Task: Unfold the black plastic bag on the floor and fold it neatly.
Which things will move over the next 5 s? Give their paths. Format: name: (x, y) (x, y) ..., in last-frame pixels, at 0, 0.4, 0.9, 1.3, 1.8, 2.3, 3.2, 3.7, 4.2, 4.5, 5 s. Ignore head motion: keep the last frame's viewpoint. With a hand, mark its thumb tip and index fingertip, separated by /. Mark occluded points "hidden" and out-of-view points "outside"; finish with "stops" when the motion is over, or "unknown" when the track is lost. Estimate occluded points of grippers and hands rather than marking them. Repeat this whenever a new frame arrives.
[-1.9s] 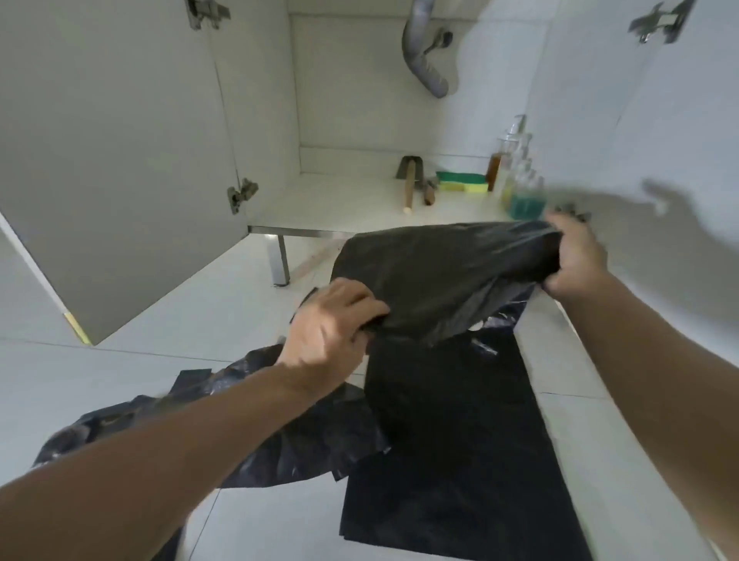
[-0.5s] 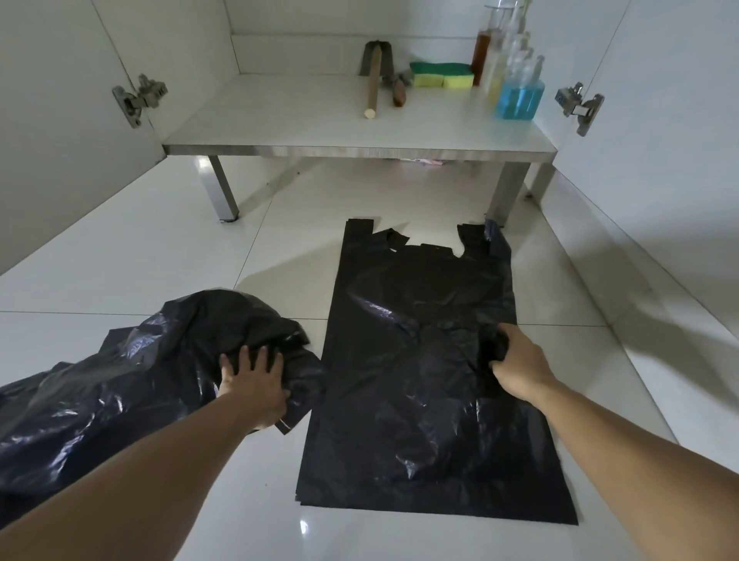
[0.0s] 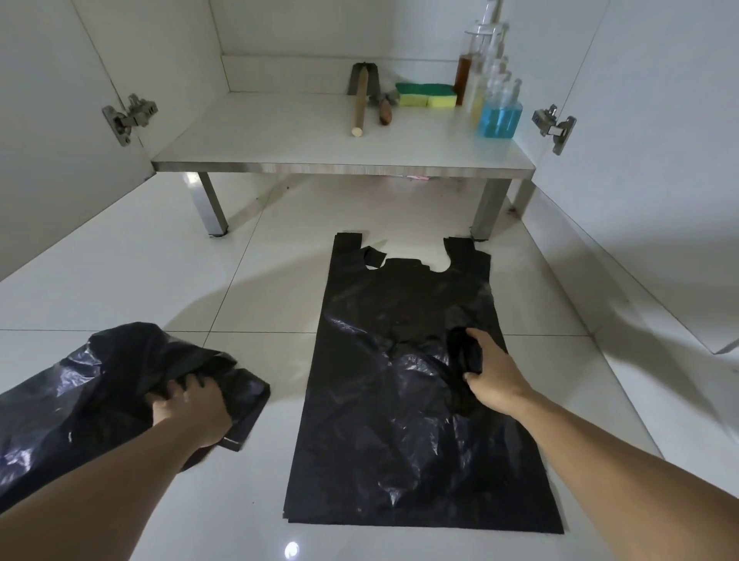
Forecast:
black plastic bag: (406, 382) (405, 377) (417, 387) (422, 384) (420, 358) (419, 383) (416, 382) (411, 377) (411, 368) stops
black plastic bag: (115, 387) (131, 389) stops
left hand: (227, 405)/(205, 380) (334, 377)/(307, 378) (363, 411)/(358, 416) (357, 419)/(342, 420) (330, 341)/(333, 332) (313, 414)/(304, 405) (314, 445)/(299, 427) (393, 413)/(380, 367) (376, 402)/(359, 360) (406, 362)/(389, 324) (401, 358)/(383, 320)
right hand: (466, 376)/(467, 331) (482, 363)/(481, 351) (484, 357)/(477, 345) (490, 373)/(489, 363) (505, 338)/(511, 313) (509, 405)/(534, 371) (509, 405)/(533, 372) (429, 395)/(432, 360) (438, 390)/(449, 355) (438, 388)/(450, 353) (426, 322)/(433, 299)

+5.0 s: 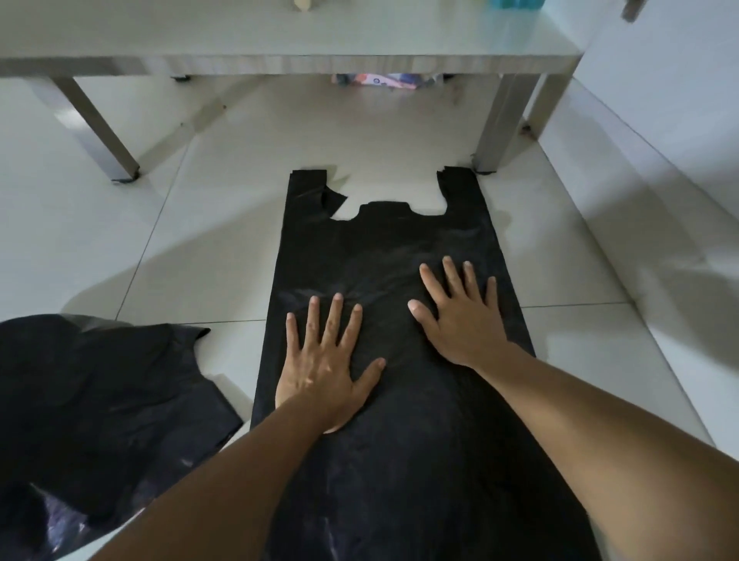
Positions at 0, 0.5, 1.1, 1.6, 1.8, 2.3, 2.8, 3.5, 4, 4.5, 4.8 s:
black plastic bag: (398, 364) (386, 354) (384, 331) (386, 329) (388, 327) (395, 324) (395, 327) (389, 367) (399, 367) (399, 374) (397, 380)
left hand: (381, 355)/(356, 299) (343, 287)/(320, 247) (334, 285)/(314, 243) (333, 284)/(313, 242) (333, 284)/(312, 241) (333, 282)/(310, 239) (333, 283)/(311, 240) (321, 282)/(307, 271) (389, 456)/(362, 380) (329, 463)/(264, 413) (317, 480)/(248, 434)
right hand: (415, 299)/(424, 263) (417, 293)/(431, 256) (309, 196)/(321, 189) (336, 160)/(345, 137) (335, 249)/(331, 220) (428, 238)/(452, 210) (429, 208)/(455, 186) (428, 324)/(445, 288) (454, 414)/(465, 361) (509, 450)/(543, 398) (513, 456)/(538, 400)

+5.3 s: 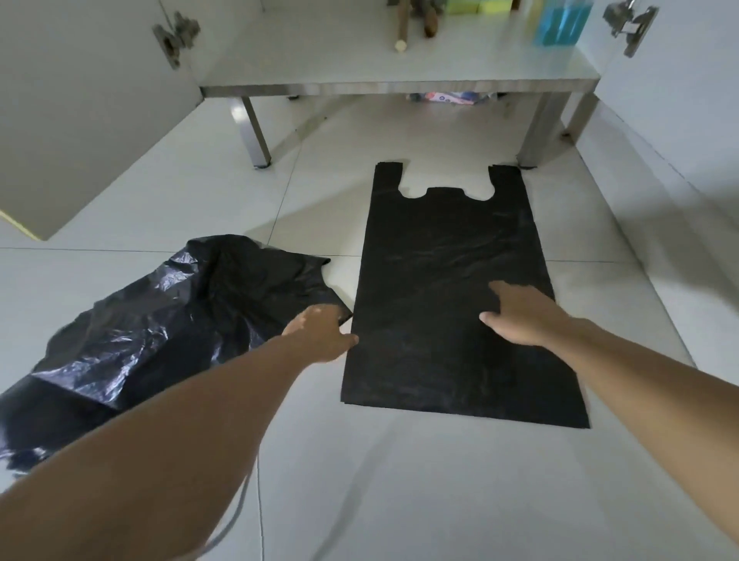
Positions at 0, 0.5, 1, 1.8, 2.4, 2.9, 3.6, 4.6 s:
black plastic bag: (208, 307) (248, 306) (237, 305) (264, 274) (332, 164) (456, 142) (438, 195) (453, 279)
left hand: (356, 333)/(338, 318) (200, 319)/(178, 272) (158, 317)/(155, 310) (208, 180)/(214, 210) (228, 194)/(229, 193) (316, 169)/(343, 138) (335, 93)/(352, 56) (370, 325)/(375, 321)
right hand: (479, 312)/(491, 283) (316, 300)/(330, 298) (234, 342)/(256, 347) (228, 231)/(231, 220) (366, 59)/(351, 67) (576, 116)/(560, 106) (590, 49)/(577, 38) (559, 322)/(554, 293)

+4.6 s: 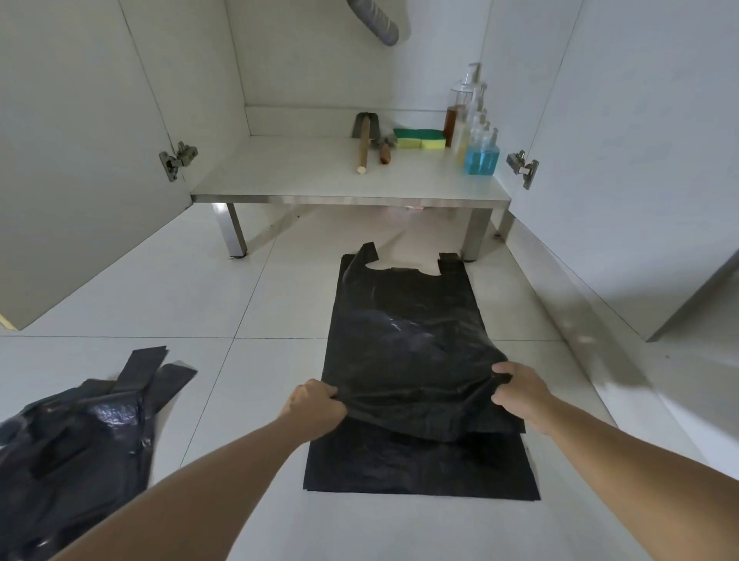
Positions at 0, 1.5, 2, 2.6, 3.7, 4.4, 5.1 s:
black plastic bag: (413, 359) (409, 379) (412, 374) (413, 370) (411, 371) stops
left hand: (334, 405)/(340, 401) (306, 462)/(298, 445) (376, 403)/(367, 370) (402, 432)/(388, 391) (403, 375)/(396, 345) (386, 343)/(370, 319) (373, 337)/(355, 312)
right hand: (501, 395)/(496, 369) (499, 466)/(516, 429) (444, 410)/(442, 385) (429, 436)/(438, 403) (418, 365)/(423, 340) (421, 365)/(430, 342) (426, 326)/(436, 307)

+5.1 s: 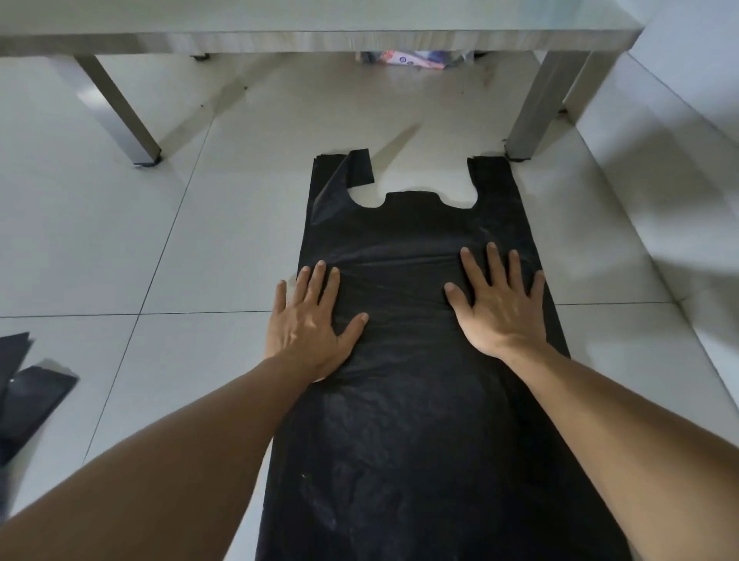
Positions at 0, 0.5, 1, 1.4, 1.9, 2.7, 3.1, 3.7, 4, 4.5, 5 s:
black plastic bag: (416, 359) (417, 345) (418, 336) (415, 339) (413, 350) (429, 349) (425, 341) (426, 370) (421, 359) (418, 363) (426, 364)
left hand: (363, 310)/(333, 263) (344, 302)/(306, 257) (344, 301)/(305, 256) (341, 299)/(303, 256) (341, 303)/(314, 260) (429, 319)/(409, 268) (429, 318)/(408, 266) (421, 317)/(403, 270) (405, 365)/(384, 308) (373, 435)/(348, 364) (370, 518)/(330, 425)
right hand: (450, 284)/(467, 248) (359, 198)/(368, 191) (327, 127)/(357, 131) (403, 244)/(415, 215) (464, 285)/(478, 251) (467, 253)/(488, 224) (474, 207)/(489, 188) (464, 318)/(481, 278) (448, 336)/(464, 291) (458, 467)/(465, 393) (497, 474)/(498, 404)

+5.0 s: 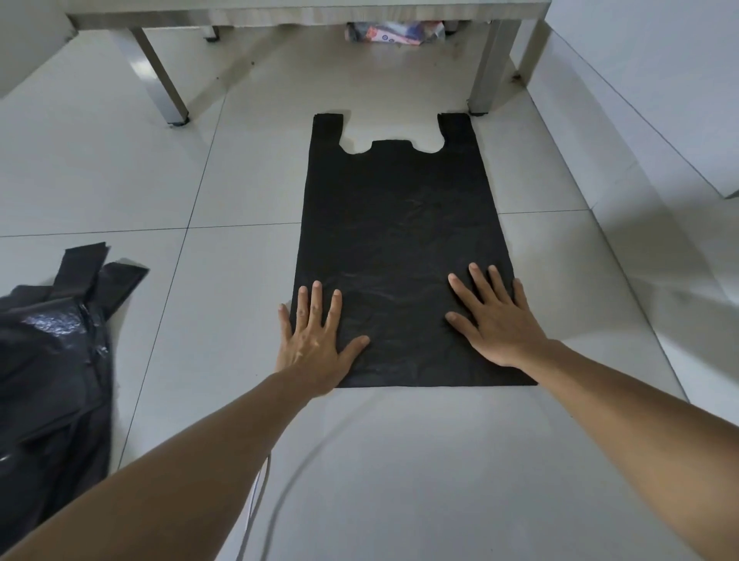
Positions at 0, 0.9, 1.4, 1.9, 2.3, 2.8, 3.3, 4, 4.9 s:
black plastic bag: (404, 257) (379, 242) stops
crumpled bunch of black plastic bags: (52, 387) (52, 387) (52, 387) (2, 460) outside outside outside (130, 372) (106, 323)
left hand: (365, 332)/(336, 288) (161, 310)/(147, 294) outside outside outside outside outside (71, 357)/(51, 368) (50, 317)/(67, 316)
right hand: (451, 310)/(454, 273) (299, 232)/(316, 205) (78, 371)/(110, 356) (56, 421)/(56, 388) (12, 343)/(6, 345) outside (79, 261)/(41, 214) (155, 273)/(172, 220) (99, 237)/(151, 254)

